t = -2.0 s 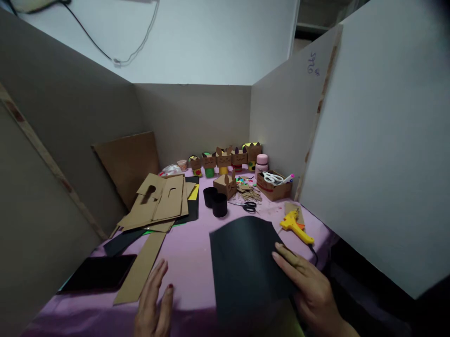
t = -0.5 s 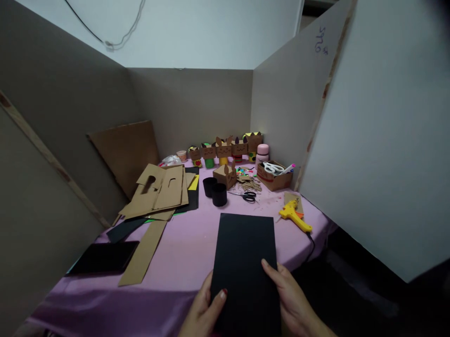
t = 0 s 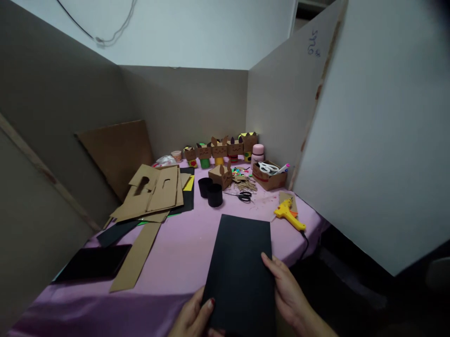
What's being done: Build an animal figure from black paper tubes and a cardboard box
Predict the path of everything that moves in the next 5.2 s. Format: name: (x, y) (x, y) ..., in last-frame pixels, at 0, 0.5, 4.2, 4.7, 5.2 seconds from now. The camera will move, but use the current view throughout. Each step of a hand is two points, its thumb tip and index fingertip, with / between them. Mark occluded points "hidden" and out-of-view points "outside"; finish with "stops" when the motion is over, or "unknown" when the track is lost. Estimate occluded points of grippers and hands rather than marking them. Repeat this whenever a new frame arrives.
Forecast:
black paper sheet: (240, 273) (233, 275) (226, 260) (229, 257) (230, 258)
right hand: (263, 252)/(255, 249) (259, 251)/(249, 251) (254, 289)/(242, 268) (254, 261)/(261, 280) (251, 257)/(255, 271)

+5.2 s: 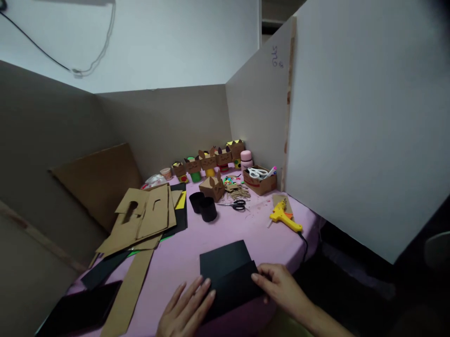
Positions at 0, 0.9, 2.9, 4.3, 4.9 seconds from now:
black paper sheet: (229, 278) (224, 267) (222, 307) (241, 292) (215, 270)
right hand: (250, 272)/(257, 287) (251, 253)/(241, 255) (250, 280)/(242, 286) (259, 292)/(258, 293) (243, 274)/(235, 273)

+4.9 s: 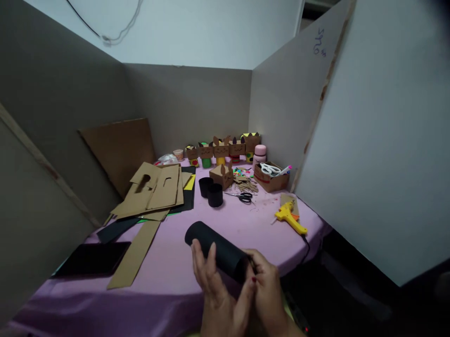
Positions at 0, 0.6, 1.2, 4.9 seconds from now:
black paper sheet: (219, 249) (229, 240) (247, 276) (231, 301)
left hand: (237, 273)/(212, 247) (226, 277)/(226, 250) (184, 251)/(202, 245) unknown
right hand: (245, 259)/(236, 257) (247, 253)/(240, 252) (263, 263)/(262, 269) (265, 278)/(262, 289)

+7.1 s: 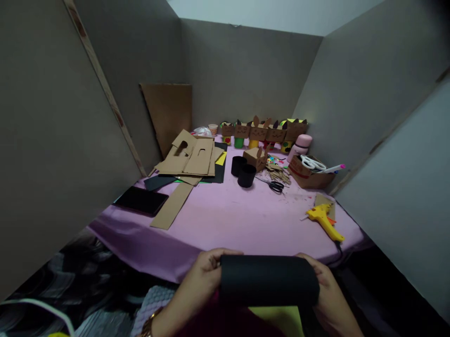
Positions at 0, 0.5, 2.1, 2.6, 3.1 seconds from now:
black paper sheet: (268, 280) (279, 283) (259, 286) (259, 281) (263, 283)
left hand: (237, 271)/(244, 258) (242, 269)/(249, 263) (236, 265)/(240, 266) unknown
right hand: (288, 277)/(295, 279) (291, 271)/(293, 269) (296, 268)/(289, 276) (287, 269)/(289, 280) (283, 275)/(283, 274)

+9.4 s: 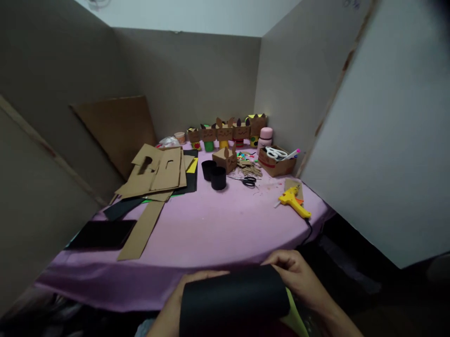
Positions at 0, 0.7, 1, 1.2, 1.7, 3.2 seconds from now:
black paper sheet: (235, 299) (250, 289) (252, 295) (244, 312) (239, 312) (231, 231)
right hand: (263, 271)/(260, 273) (272, 273)/(269, 271) (275, 271)/(269, 271) (274, 275)/(267, 283) (267, 275)/(261, 274) (254, 230)/(261, 236)

